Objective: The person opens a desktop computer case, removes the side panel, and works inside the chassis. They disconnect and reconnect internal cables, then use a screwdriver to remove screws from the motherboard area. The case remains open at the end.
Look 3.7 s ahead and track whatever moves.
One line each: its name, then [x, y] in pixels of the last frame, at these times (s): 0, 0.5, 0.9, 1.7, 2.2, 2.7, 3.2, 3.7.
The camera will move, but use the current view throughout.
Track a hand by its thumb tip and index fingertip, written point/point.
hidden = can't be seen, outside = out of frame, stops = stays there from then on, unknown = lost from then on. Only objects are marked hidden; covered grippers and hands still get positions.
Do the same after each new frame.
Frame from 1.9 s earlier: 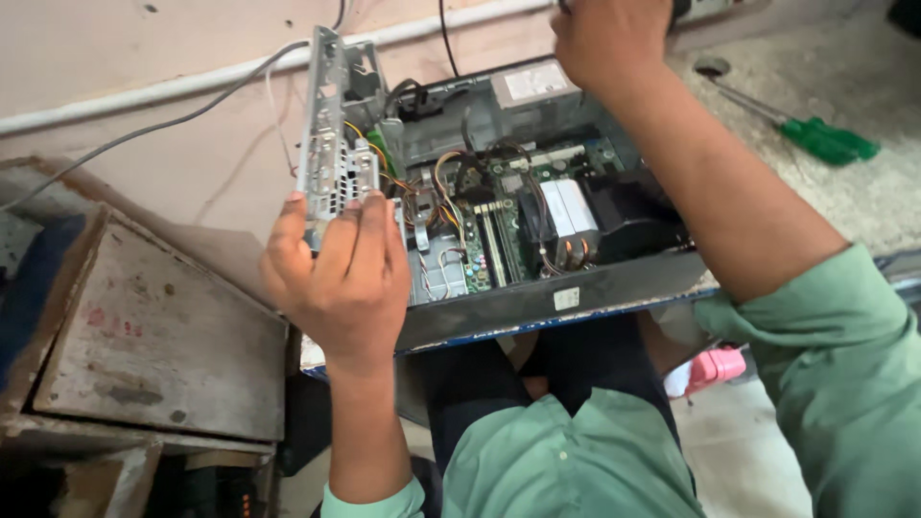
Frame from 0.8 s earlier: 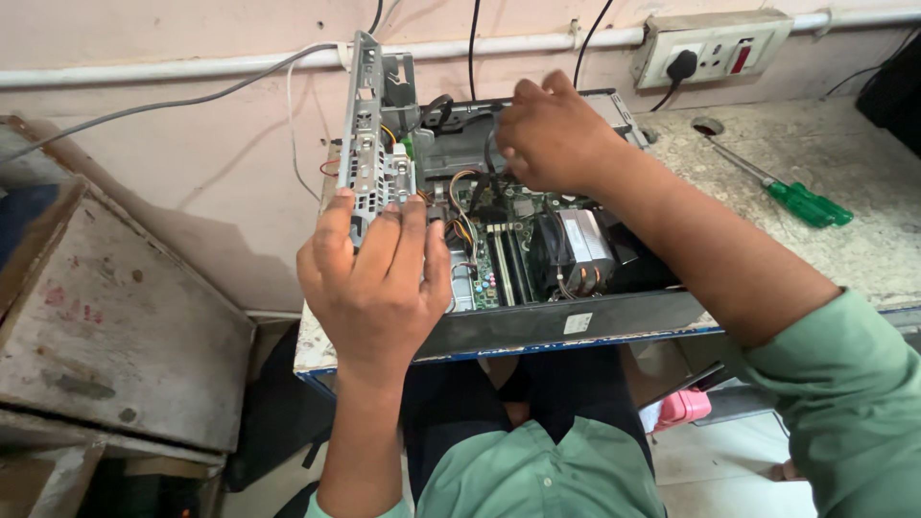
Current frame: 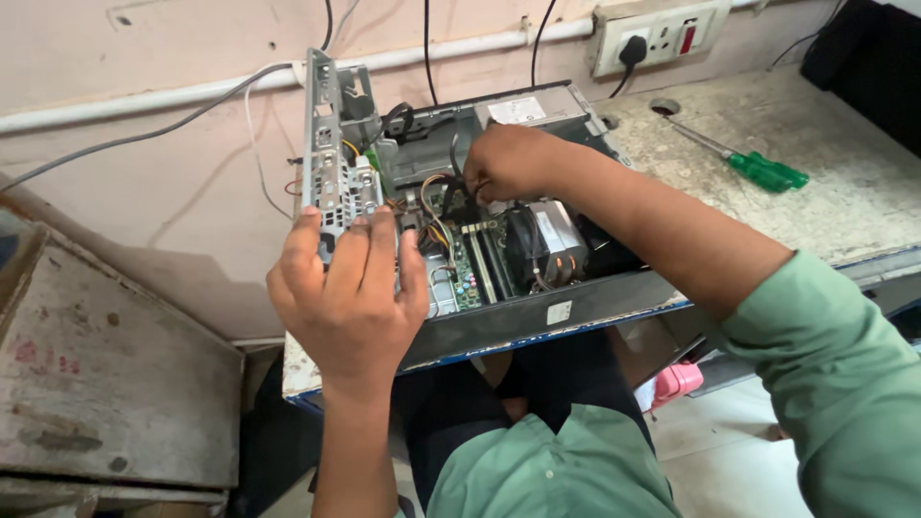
black SATA data cable: hidden [560, 128] [561, 120] [542, 99] [543, 105] [548, 121] [512, 114] [491, 119]
left hand: [403, 233]/[380, 208] [393, 239]/[377, 217] [394, 242]/[379, 221] [398, 239]/[381, 214] [394, 236]/[382, 214] [391, 237]/[378, 214] [386, 239]/[376, 216] [380, 247]/[373, 218]
right hand: [490, 202]/[483, 194] [472, 205]/[485, 190] [468, 196]/[471, 187] [471, 190]/[474, 185] [474, 187]/[477, 181] [472, 197]/[473, 191] [470, 192]/[471, 190] [463, 191]/[462, 191]

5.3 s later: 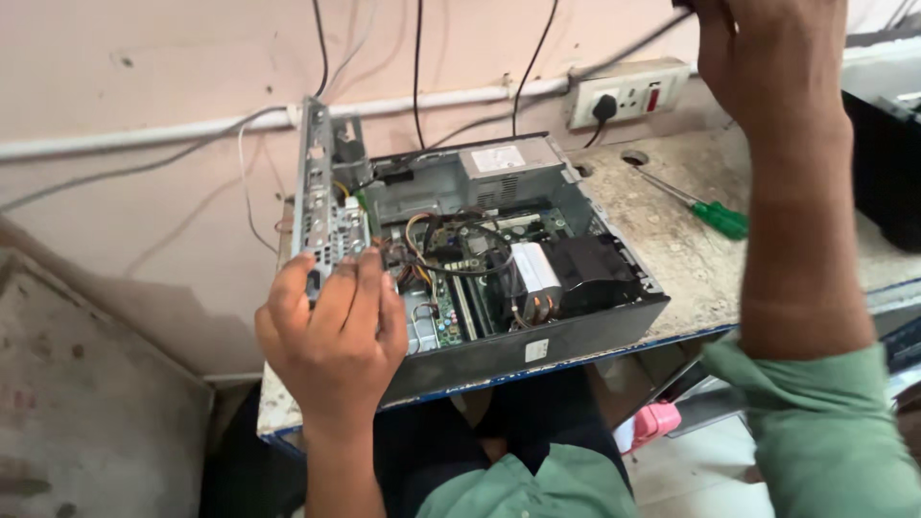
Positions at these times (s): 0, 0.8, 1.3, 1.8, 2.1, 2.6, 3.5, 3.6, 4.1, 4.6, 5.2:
black SATA data cable: [568, 82] hidden hidden [875, 77] [700, 193] [771, 184] stops
black SATA data cable: [486, 265] [486, 265] [486, 265] [486, 265] [486, 265] [489, 261] [491, 257] [497, 262] [496, 271] [498, 248] [483, 259]
left hand: [378, 278]/[370, 251] [353, 294]/[350, 267] [353, 300]/[352, 266] [349, 312]/[340, 277] [338, 283]/[326, 263] [366, 286]/[359, 264] [380, 283]/[372, 255] [379, 282]/[371, 255] [374, 283]/[365, 252] stops
right hand: outside/[697, 4] [386, 210]/[369, 189] unknown

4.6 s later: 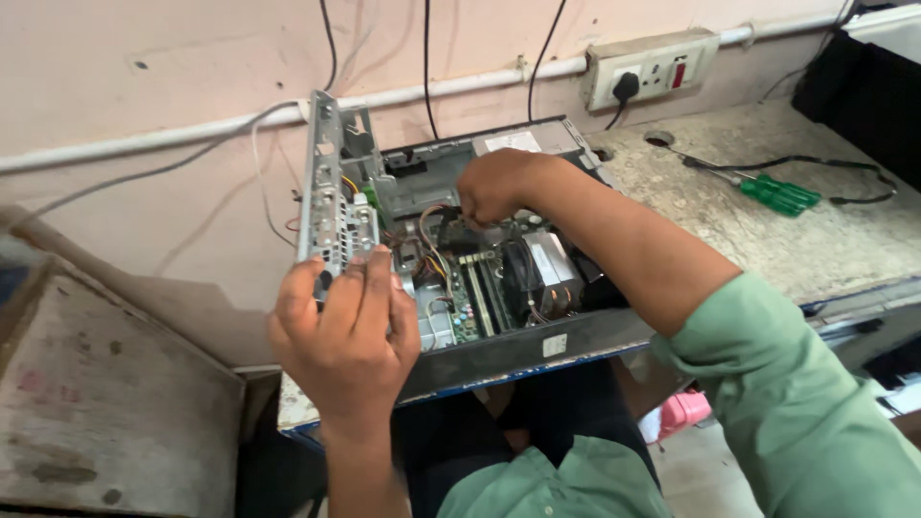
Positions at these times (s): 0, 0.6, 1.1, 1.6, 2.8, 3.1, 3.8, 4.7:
black SATA data cable: [515, 237] [499, 250] [494, 239] [543, 193] [756, 213] stops
right hand: [483, 226]/[484, 223] [476, 225]/[483, 219] [472, 216]/[478, 215] [458, 172]/[454, 163] [550, 127]/[545, 98] [458, 224]/[436, 211] [463, 214]/[468, 209] [480, 223]/[483, 220]

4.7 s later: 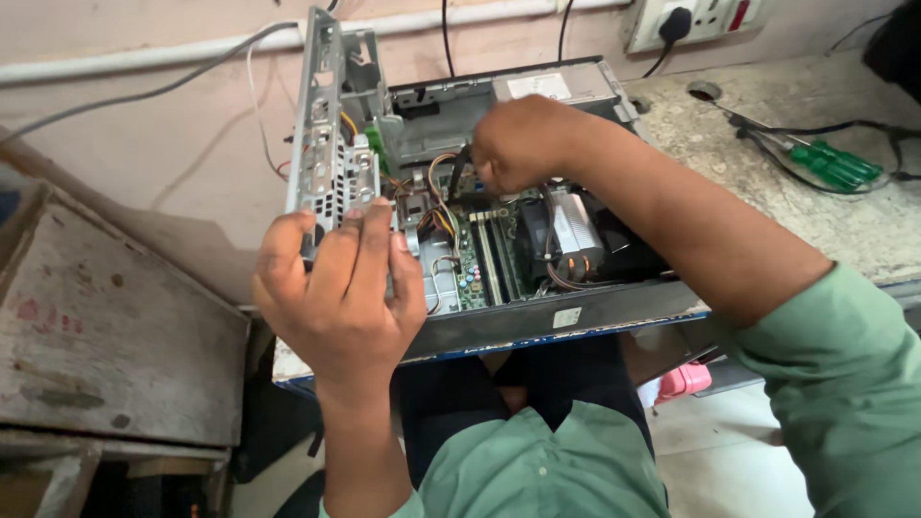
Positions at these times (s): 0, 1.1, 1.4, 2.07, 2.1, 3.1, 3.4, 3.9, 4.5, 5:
power wire bundle with white connector: [551, 223] [551, 223] [551, 223] [551, 223] [551, 223] [545, 175] [516, 213] [532, 228] [616, 195] [628, 169]
left hand: [391, 236]/[379, 202] [379, 236]/[372, 206] [382, 236]/[374, 203] [381, 235]/[374, 203] [380, 235]/[374, 203] [392, 235]/[385, 199] [393, 236]/[382, 200] [387, 233]/[379, 197] [385, 232]/[377, 200] [601, 285]/[636, 276]
right hand: [495, 174]/[498, 171] [458, 212]/[471, 195] [468, 210]/[476, 198] [461, 163]/[460, 155] [467, 157]/[467, 149] [510, 142]/[518, 131] [513, 213]/[495, 206] [538, 248]/[523, 239] [601, 181]/[601, 164] [598, 195]/[576, 158]

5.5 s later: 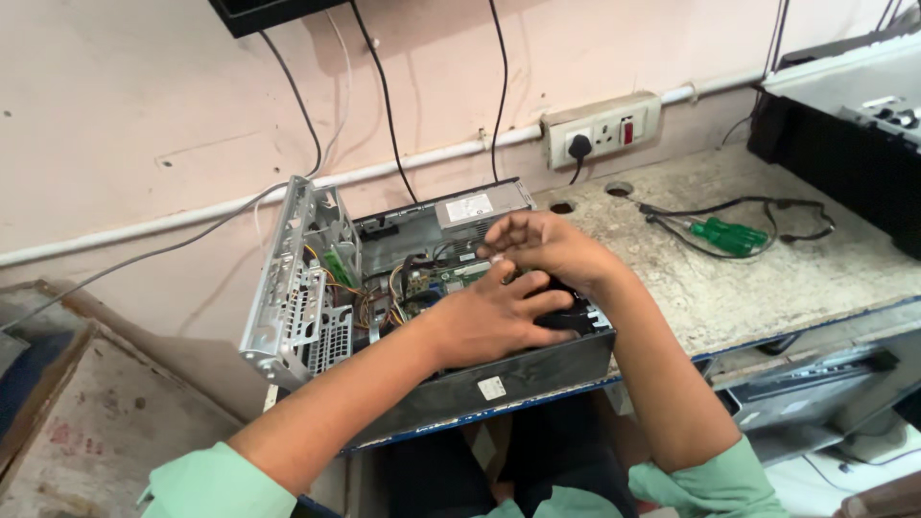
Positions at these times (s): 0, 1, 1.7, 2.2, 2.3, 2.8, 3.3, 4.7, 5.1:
power wire bundle with white connector: [497, 253] [507, 233] [498, 246] [495, 250] [495, 250] [494, 248] [525, 292] [415, 228] [409, 230]
left hand: [533, 335]/[563, 339] [564, 343]/[590, 300] [562, 342]/[594, 296] [565, 338]/[596, 299] [564, 339]/[595, 305] [563, 342]/[588, 310] [531, 320]/[550, 303] [308, 323]/[287, 323] [309, 335]/[286, 336]
right hand: [502, 258]/[492, 243] [519, 214]/[516, 218] [516, 215]/[510, 219] [520, 211]/[516, 213] [521, 210]/[517, 214] [526, 206]/[518, 209] [530, 208]/[519, 215] [420, 189]/[455, 194] [423, 240]/[400, 240]

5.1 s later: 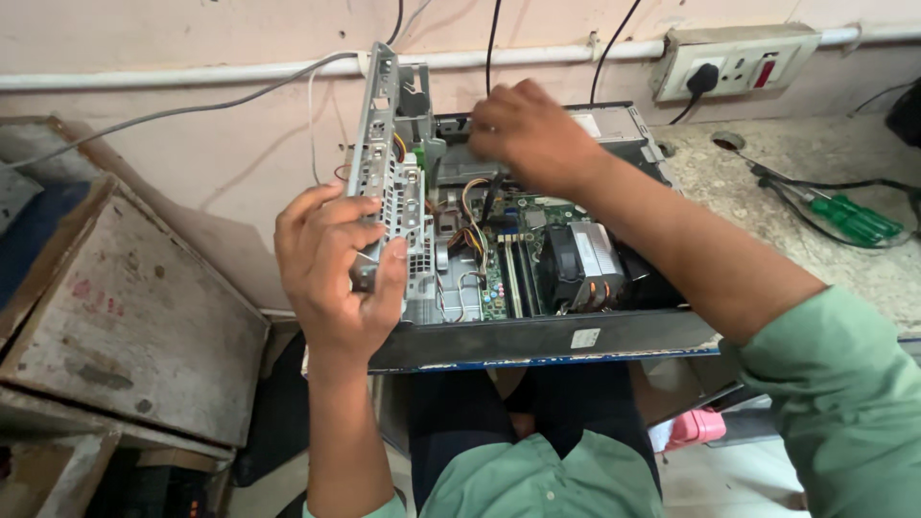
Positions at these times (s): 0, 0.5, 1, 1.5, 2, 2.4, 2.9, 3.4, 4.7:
right hand: [509, 153]/[485, 149] [498, 238]/[470, 254] [497, 264]/[485, 264] [486, 257]/[487, 265] [490, 255]/[484, 253] [493, 222]/[491, 208] [489, 237]/[463, 248] [490, 239]/[467, 249] [491, 249]/[469, 257]

